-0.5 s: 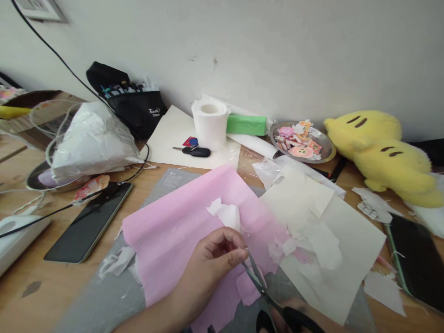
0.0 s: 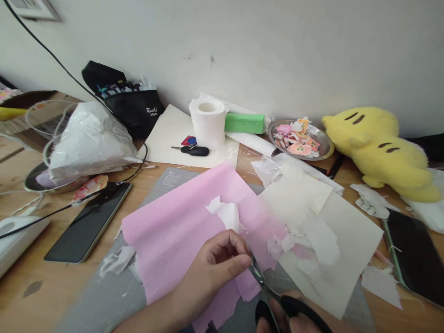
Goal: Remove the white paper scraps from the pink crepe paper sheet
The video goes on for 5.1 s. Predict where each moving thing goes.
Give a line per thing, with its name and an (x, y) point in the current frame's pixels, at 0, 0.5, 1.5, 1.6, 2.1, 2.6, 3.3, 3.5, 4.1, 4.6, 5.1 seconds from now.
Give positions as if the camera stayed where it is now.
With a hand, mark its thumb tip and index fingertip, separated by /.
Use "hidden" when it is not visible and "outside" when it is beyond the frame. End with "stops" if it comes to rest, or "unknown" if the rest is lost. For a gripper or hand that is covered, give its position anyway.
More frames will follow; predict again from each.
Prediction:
black-handled scissors: hidden (270, 297) (273, 298) (273, 297) (271, 292) (269, 294) (271, 291) (273, 290) (270, 291) (270, 285) (271, 281)
small white paper scrap: (245, 253) (246, 260) (248, 257) (246, 254) (240, 239) (243, 242) (244, 248) (249, 262) (238, 242) (244, 247) (241, 242)
left hand: (253, 256)/(244, 262) (266, 281)/(254, 259) (263, 270)/(255, 268) (258, 264)/(251, 261) (238, 232)/(236, 240) (239, 233)/(236, 241) (236, 231)/(235, 239) (252, 251)/(251, 256) (238, 230)/(234, 235) (247, 238)/(249, 243) (242, 232)/(242, 236)

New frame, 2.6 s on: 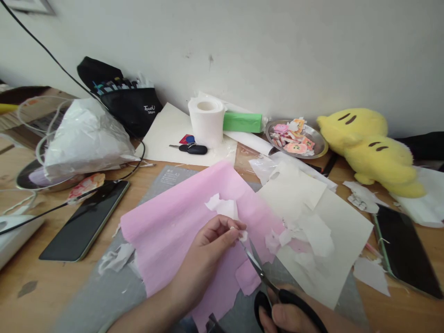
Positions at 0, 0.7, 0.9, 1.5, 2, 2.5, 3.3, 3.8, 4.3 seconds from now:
black-handled scissors: (268, 284) (270, 281) (271, 280) (269, 281) (269, 275) (270, 272) (268, 273) (270, 272) hidden
small white paper scrap: (243, 236) (244, 242) (248, 254) (238, 235) (244, 241) (241, 236) (241, 237) (240, 229) (239, 229)
left hand: (239, 228)/(236, 234) (235, 225)/(235, 233) (252, 244)/(250, 249) (238, 225)/(234, 229) (247, 232)/(248, 236) (241, 226)/(241, 230) (244, 229)/(245, 237) (242, 228)/(242, 233) (238, 230)/(229, 238)
right hand: (267, 314)/outside (277, 317)/outside (280, 310)/outside (271, 309)/outside (273, 309)/outside (275, 303)/outside (270, 298)/(274, 331) (276, 296)/outside unknown

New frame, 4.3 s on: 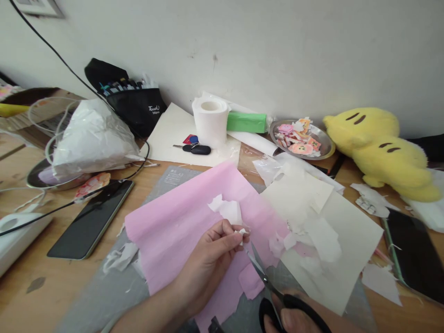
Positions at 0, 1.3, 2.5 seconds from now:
small white paper scrap: (243, 232) (250, 255) (255, 257)
left hand: (242, 233)/(232, 241) (255, 242)/(251, 247) (267, 265)/(258, 269)

